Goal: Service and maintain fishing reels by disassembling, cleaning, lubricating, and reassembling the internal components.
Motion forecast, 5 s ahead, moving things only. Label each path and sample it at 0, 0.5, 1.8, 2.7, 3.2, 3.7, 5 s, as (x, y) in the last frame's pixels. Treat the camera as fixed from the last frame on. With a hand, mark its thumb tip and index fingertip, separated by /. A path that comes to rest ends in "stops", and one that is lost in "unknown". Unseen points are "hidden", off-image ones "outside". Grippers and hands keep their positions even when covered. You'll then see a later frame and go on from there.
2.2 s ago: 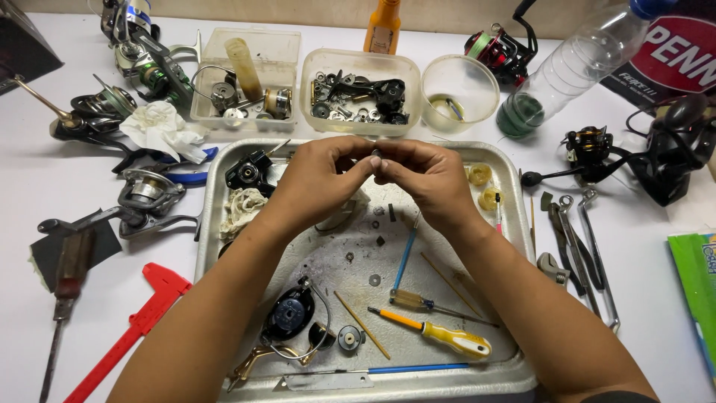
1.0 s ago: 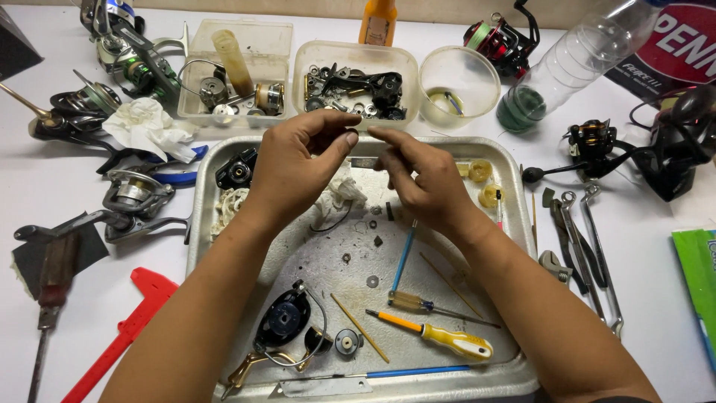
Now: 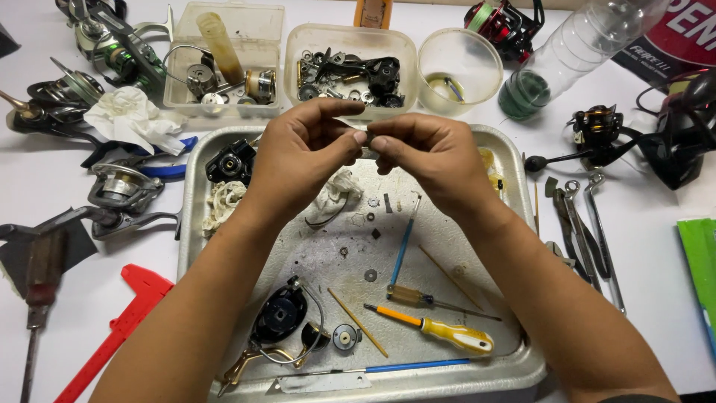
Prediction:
small round metal reel part: (367, 138) (369, 143) (380, 151) (380, 153) (374, 150) (355, 132) (346, 98)
left hand: (363, 137)/(364, 104) (363, 137)/(365, 110) (370, 149)/(378, 120) (368, 143)/(380, 124) (371, 149)/(378, 128) (359, 135)/(364, 116) (344, 103)/(344, 94)
right hand: (376, 143)/(369, 126) (376, 147)/(371, 131) (386, 159)/(385, 136) (386, 163)/(387, 142) (384, 158)/(380, 143) (379, 160)/(378, 152) (393, 156)/(379, 147)

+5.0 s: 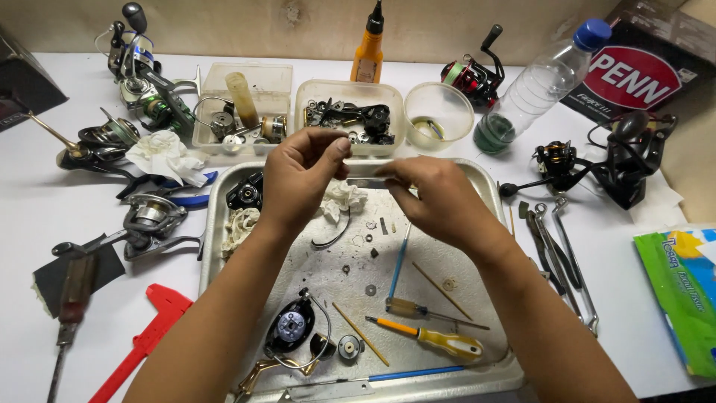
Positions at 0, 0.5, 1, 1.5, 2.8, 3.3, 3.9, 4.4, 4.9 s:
small round metal reel part: (351, 139) (356, 158) (359, 152) (365, 163) (365, 165) (357, 157) (350, 149) (326, 131) hidden
long dark sandpaper strip: (335, 238) (335, 238) (335, 238) (335, 238) (335, 238) (335, 238) (334, 238) (352, 203) (390, 184)
crumpled stained white tissue: (341, 201) (341, 201) (341, 201) (341, 201) (341, 201) (341, 201) (341, 201) (334, 184) (369, 168)
short dark sandpaper piece: (384, 225) (384, 221) hidden hidden hidden hidden hidden (385, 250) (385, 250)
left hand: (350, 143)/(349, 136) (352, 154)/(358, 145) (356, 156)/(360, 146) (362, 165)/(368, 155) (360, 168)/(367, 156) (353, 157)/(358, 147) (345, 151)/(352, 141) (322, 134)/(329, 127) (344, 156)/(357, 145)
right hand: (388, 185)/(377, 177) (387, 229)/(384, 220) (386, 221)/(385, 216) (394, 200)/(387, 189) (400, 207)/(393, 196) (427, 183)/(423, 162) (359, 228)/(353, 219) (376, 206)/(367, 203) (388, 185)/(385, 167)

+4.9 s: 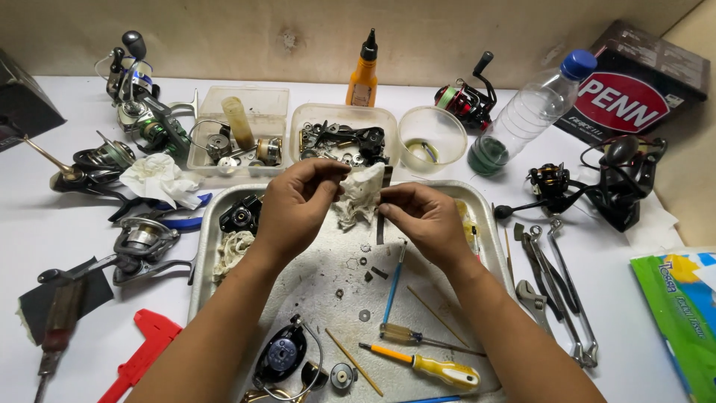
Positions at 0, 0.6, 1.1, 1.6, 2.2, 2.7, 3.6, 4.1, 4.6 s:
small round metal reel part: hidden hidden hidden hidden (347, 171) (369, 202) (368, 208) (363, 203) (360, 201)
long dark sandpaper strip: (383, 207) (386, 196) hidden hidden (371, 194) (382, 197) (373, 226) (365, 215) (362, 214)
crumpled stained white tissue: (360, 194) (358, 195) (343, 194) (292, 177) hidden hidden (284, 219) stops
left hand: (336, 179)/(349, 169) (339, 180)/(344, 172) (281, 142)/(278, 137) (260, 142)/(255, 136) (343, 171)/(343, 161) (366, 203)/(370, 189) (371, 215)/(368, 211) (360, 206)/(362, 209) (357, 202)/(358, 206)
right hand: (381, 208)/(378, 190) (387, 195)/(381, 185) (356, 188)/(349, 185) (308, 166)/(300, 163) (375, 192)/(370, 177) (384, 212)/(384, 181) (373, 229)/(381, 169) (371, 235)/(381, 168) (373, 236)/(378, 171)

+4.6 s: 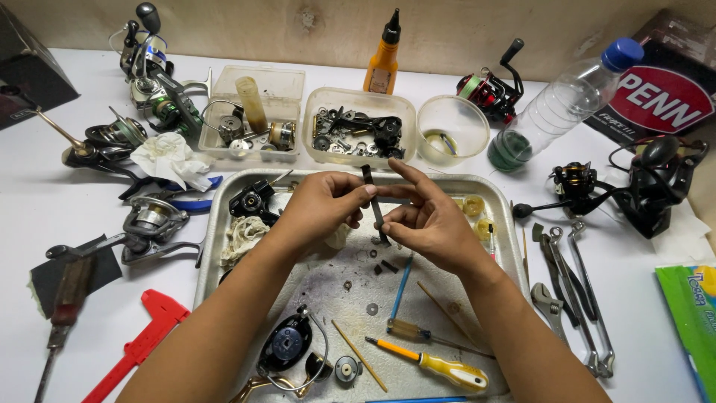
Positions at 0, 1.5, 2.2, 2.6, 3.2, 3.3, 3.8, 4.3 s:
small round metal reel part: (373, 191) (373, 202) (385, 199) stops
long dark sandpaper strip: (375, 205) (398, 200) (385, 207) (385, 194) (383, 189) (385, 190) stops
left hand: (370, 192)/(370, 197) (374, 198)/(377, 179) (387, 204)/(387, 180) (382, 202)/(383, 163) (380, 198)/(385, 190) (381, 198)/(386, 191) (386, 202)/(390, 195) (385, 192)/(387, 193)
right hand: (384, 229)/(393, 161) (405, 196)/(399, 183) (392, 204)/(380, 196) (390, 202)/(387, 201) (393, 200)/(391, 200) stops

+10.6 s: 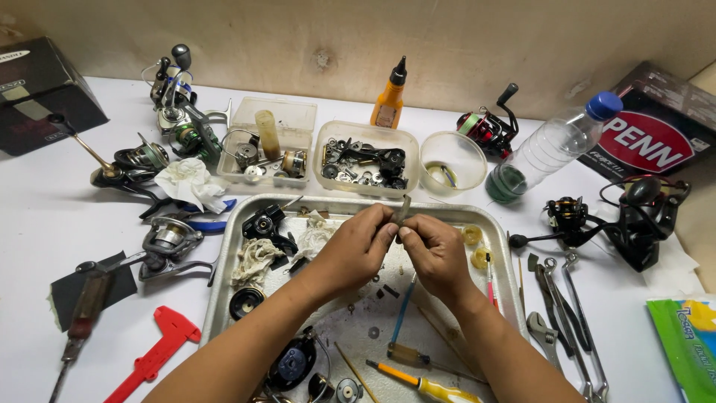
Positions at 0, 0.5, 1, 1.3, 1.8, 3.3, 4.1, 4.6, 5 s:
right hand: (402, 224)/(400, 243) (401, 225)/(401, 247) (399, 226)/(398, 246) (398, 227)/(396, 247) (398, 229)/(395, 248) (397, 223)/(393, 229) (405, 226)/(401, 230) (401, 222)/(396, 236) (399, 226)/(395, 244)

